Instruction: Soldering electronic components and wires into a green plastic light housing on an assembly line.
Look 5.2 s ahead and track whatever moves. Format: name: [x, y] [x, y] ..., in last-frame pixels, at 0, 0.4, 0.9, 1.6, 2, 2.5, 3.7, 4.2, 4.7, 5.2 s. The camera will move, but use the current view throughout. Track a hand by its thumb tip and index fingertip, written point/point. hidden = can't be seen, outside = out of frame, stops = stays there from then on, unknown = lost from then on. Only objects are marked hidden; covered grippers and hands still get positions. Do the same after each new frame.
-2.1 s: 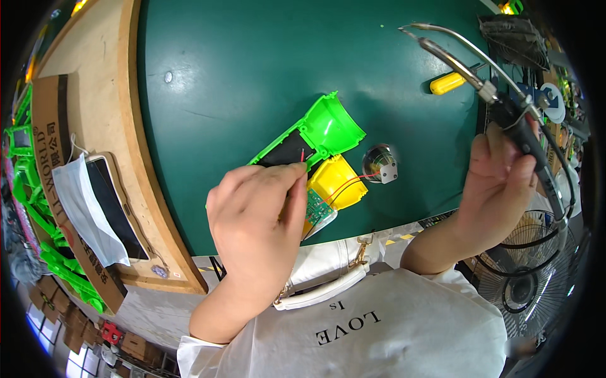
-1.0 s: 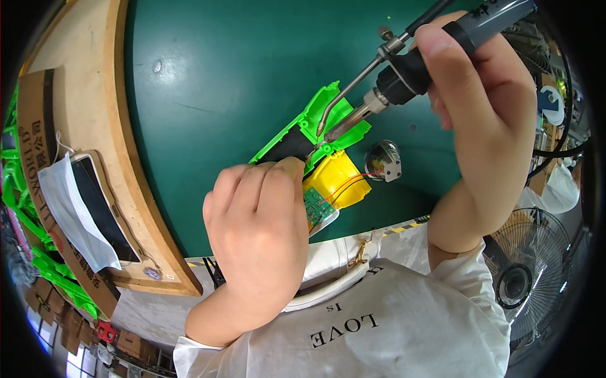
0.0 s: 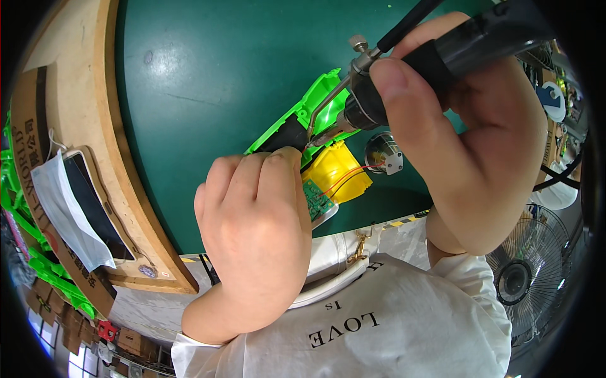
soldering iron with solder feed tube: [375, 100] [459, 105] [511, 83] [474, 84] [421, 61] [397, 62] [393, 63] stops
left hand: [289, 172]/[288, 158] [285, 174]/[287, 160] [292, 171]/[293, 164] [299, 176]/[298, 167] [293, 172]/[291, 165] [288, 167]/[287, 166] [285, 168]/[286, 165] stops
right hand: [394, 64]/[394, 49] [510, 102]/[488, 71] [556, 99]/[522, 54] [518, 98]/[478, 52] [461, 51]/[423, 20] [419, 40]/[406, 27] [409, 41]/[402, 24] [412, 41]/[402, 25] [413, 39]/[403, 22] [412, 35]/[403, 20]

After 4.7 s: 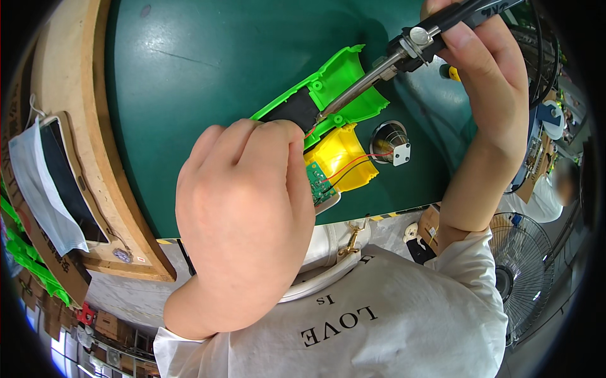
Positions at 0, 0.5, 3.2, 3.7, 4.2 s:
right hand: [441, 31]/[429, 13] [440, 27]/[430, 12] [443, 24]/[429, 18] [440, 25]/[426, 18] [433, 20]/[422, 17]

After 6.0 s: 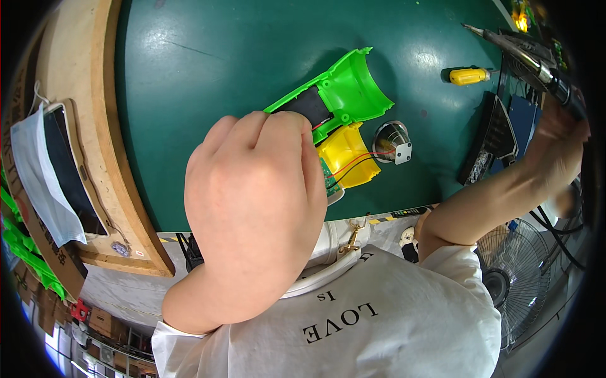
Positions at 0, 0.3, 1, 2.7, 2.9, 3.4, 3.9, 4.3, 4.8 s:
soldering iron with solder feed tube: [561, 90] [563, 115] [443, 24] [530, 132] [549, 128] [554, 127] [556, 123] [549, 129] [550, 127]

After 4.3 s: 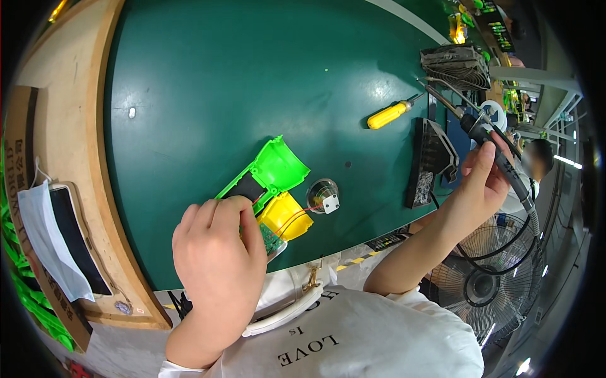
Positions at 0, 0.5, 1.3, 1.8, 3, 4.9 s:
soldering iron with solder feed tube: [476, 129] [476, 127] [368, 211] [319, 211] [316, 211] hidden
right hand: [486, 140]/[491, 129] [491, 140]/[494, 131] [379, 276]/[413, 207] [322, 252]/[348, 194] [319, 250]/[342, 193] unknown

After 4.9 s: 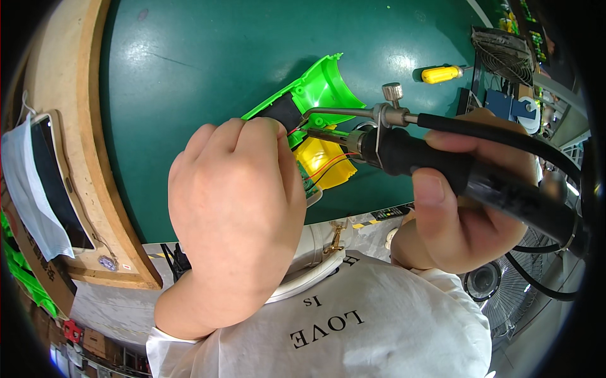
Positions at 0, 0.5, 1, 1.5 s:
soldering iron with solder feed tube: hidden [395, 145] [394, 145] [427, 142]

